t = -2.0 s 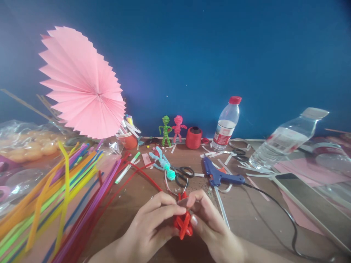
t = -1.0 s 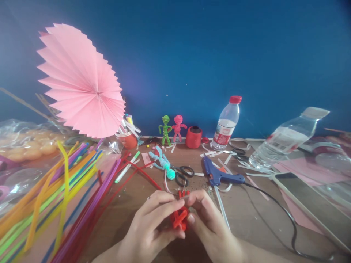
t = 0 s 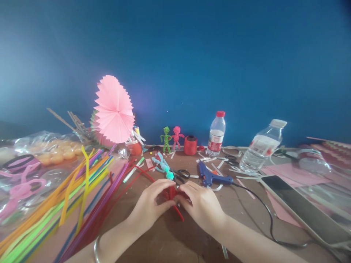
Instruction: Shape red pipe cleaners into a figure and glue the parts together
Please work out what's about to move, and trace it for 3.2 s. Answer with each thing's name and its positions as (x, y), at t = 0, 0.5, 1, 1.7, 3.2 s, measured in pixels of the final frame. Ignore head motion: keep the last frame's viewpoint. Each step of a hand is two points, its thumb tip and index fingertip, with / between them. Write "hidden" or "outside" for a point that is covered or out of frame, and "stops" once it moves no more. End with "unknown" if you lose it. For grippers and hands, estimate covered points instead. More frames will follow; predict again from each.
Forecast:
left hand: (173, 200)/(176, 186) (173, 202)/(177, 191) (177, 209)/(177, 196) (178, 208)/(171, 197) (179, 217)/(175, 192)
right hand: (181, 194)/(181, 196) (182, 196)/(184, 205) (181, 201)/(184, 210) (179, 205)/(180, 209) (178, 194)/(182, 207)

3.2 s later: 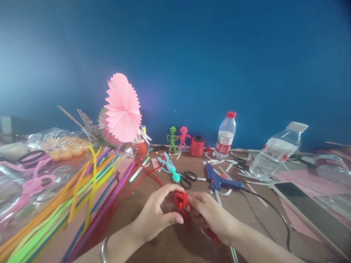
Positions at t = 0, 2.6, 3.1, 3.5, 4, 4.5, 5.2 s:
red pipe cleaner figure: (181, 200) hidden hidden hidden (184, 191) (195, 172) (205, 181)
right hand: (186, 198)/(191, 212) (314, 224)/(317, 193) unknown

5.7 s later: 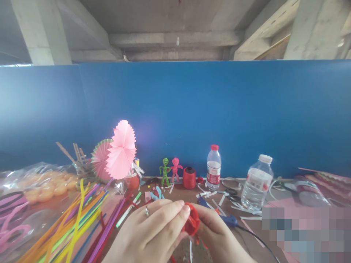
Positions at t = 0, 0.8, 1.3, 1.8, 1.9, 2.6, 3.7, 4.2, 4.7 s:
red pipe cleaner figure: (191, 221) (192, 226) (195, 233) (193, 235) (193, 236) (194, 229) (185, 204) (180, 206) (178, 215)
left hand: (176, 226)/(190, 211) (193, 246)/(194, 212) (195, 252)/(197, 230) (194, 247)/(197, 249) (194, 249)/(196, 251) (194, 232)/(193, 236) (189, 209)/(189, 197) (185, 217)/(184, 193) (186, 228)/(187, 209)
right hand: (187, 215)/(177, 217) (192, 221)/(182, 222) (197, 230)/(186, 224) (183, 220)/(182, 238) (183, 218)/(185, 241) (186, 218)/(188, 236) (188, 208)/(184, 217) (189, 211)/(185, 220) (191, 219)/(187, 229)

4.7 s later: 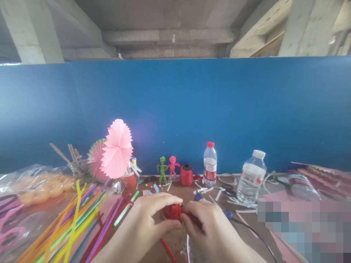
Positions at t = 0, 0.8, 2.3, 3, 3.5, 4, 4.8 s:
red pipe cleaner figure: (173, 211) (172, 214) (179, 218) (185, 211) (183, 215) (186, 210) (181, 208)
left hand: (181, 223)/(183, 205) (173, 227)/(183, 217) (164, 219)/(189, 200) (171, 210)/(179, 203) (174, 212)/(180, 197) (177, 210)/(178, 208) (166, 209)/(177, 204)
right hand: (187, 215)/(182, 224) (185, 215)/(187, 229) (172, 229)/(170, 216) (188, 217)/(187, 199) (190, 221)/(188, 209) (190, 215)/(188, 202) (182, 224)/(180, 196)

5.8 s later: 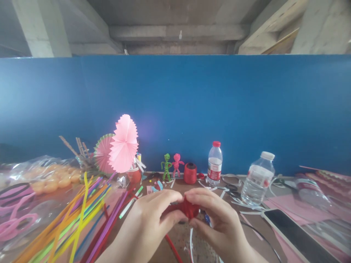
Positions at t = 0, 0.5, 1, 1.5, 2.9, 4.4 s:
red pipe cleaner figure: (189, 208) (192, 211) (192, 212) (190, 208) (184, 214) (192, 196)
left hand: (182, 211)/(184, 208) (189, 216)/(187, 209) (191, 204)/(187, 209) (190, 200)/(190, 206) (180, 218)/(177, 201) (188, 203)/(190, 192)
right hand: (190, 219)/(188, 201) (189, 229)/(185, 201) (191, 228)/(188, 204) (189, 218)/(188, 190) (191, 218)/(191, 211) (195, 201)/(194, 190)

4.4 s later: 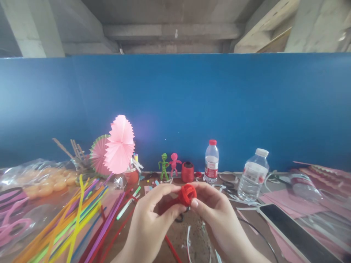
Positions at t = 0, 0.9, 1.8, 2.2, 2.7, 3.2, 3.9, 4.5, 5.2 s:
red pipe cleaner figure: (187, 195) (184, 197) (187, 197) (185, 194) (188, 197) (183, 188) (165, 176) (162, 176) (165, 178)
blue hot glue gun: (205, 212) (205, 212) (205, 212) (205, 212) (205, 212) (205, 212) (208, 208) (215, 196) (218, 195)
left hand: (183, 202)/(184, 191) (183, 194)/(185, 195) (187, 199)/(185, 193) (184, 195)/(183, 193) (186, 200)/(188, 194) (183, 194)/(175, 184) (166, 184)/(162, 178) (162, 183)/(161, 177) (162, 184)/(161, 179)
right hand: (189, 200)/(189, 189) (186, 205)/(187, 212) (188, 200)/(190, 208) (193, 198)/(193, 200) (200, 200)/(195, 206) (202, 187)/(200, 180) (211, 204)/(209, 199) (221, 205)/(212, 198) (211, 195)/(209, 193)

